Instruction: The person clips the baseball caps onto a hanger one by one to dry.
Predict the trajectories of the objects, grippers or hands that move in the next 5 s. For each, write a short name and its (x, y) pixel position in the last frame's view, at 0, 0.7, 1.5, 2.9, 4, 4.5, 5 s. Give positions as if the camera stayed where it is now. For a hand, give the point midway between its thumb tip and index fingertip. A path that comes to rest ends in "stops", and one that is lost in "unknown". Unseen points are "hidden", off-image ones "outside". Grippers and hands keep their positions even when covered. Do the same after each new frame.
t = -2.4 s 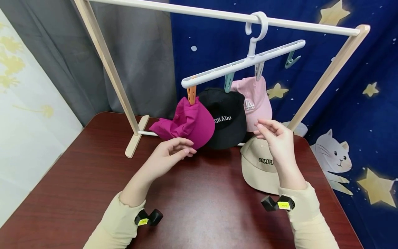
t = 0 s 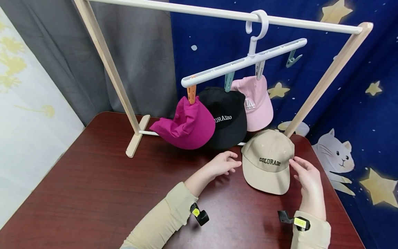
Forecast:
beige Colorado baseball cap: (267, 161) (267, 161) (267, 162) (270, 163) (270, 162) (273, 163) (276, 164)
left hand: (236, 161) (241, 163) (243, 165) (244, 168) (245, 170) stops
right hand: (290, 159) (288, 164) (287, 167) (290, 173) (287, 177) (286, 176) (291, 174)

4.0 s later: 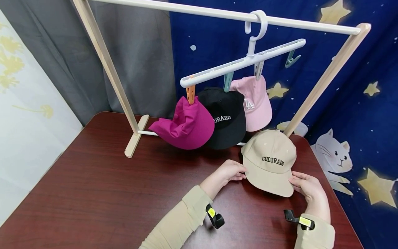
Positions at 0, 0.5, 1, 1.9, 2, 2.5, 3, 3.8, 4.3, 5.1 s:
beige Colorado baseball cap: (269, 163) (271, 163) (275, 164) (276, 161) (276, 160) (273, 156) (271, 153) (270, 145) (272, 136) (272, 127)
left hand: (244, 170) (245, 171) (247, 171) (248, 170) (248, 170) (244, 167) (243, 165) (240, 158) (240, 150) (243, 141)
right hand: (286, 177) (285, 176) (290, 174) (293, 169) (292, 168) (289, 164) (288, 161) (289, 153) (291, 145) (290, 136)

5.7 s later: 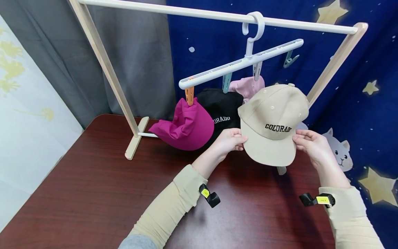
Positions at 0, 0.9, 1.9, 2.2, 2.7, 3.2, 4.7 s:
right hand: (291, 134) (290, 133) (299, 125) (306, 117) (314, 92) (308, 72) (297, 57)

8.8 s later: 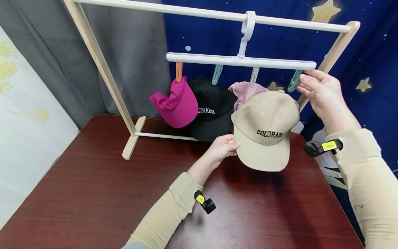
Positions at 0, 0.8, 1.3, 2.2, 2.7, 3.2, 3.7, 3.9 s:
right hand: (299, 72) (297, 74) (298, 73) (297, 72) (299, 75) (299, 77) (298, 80) (296, 83)

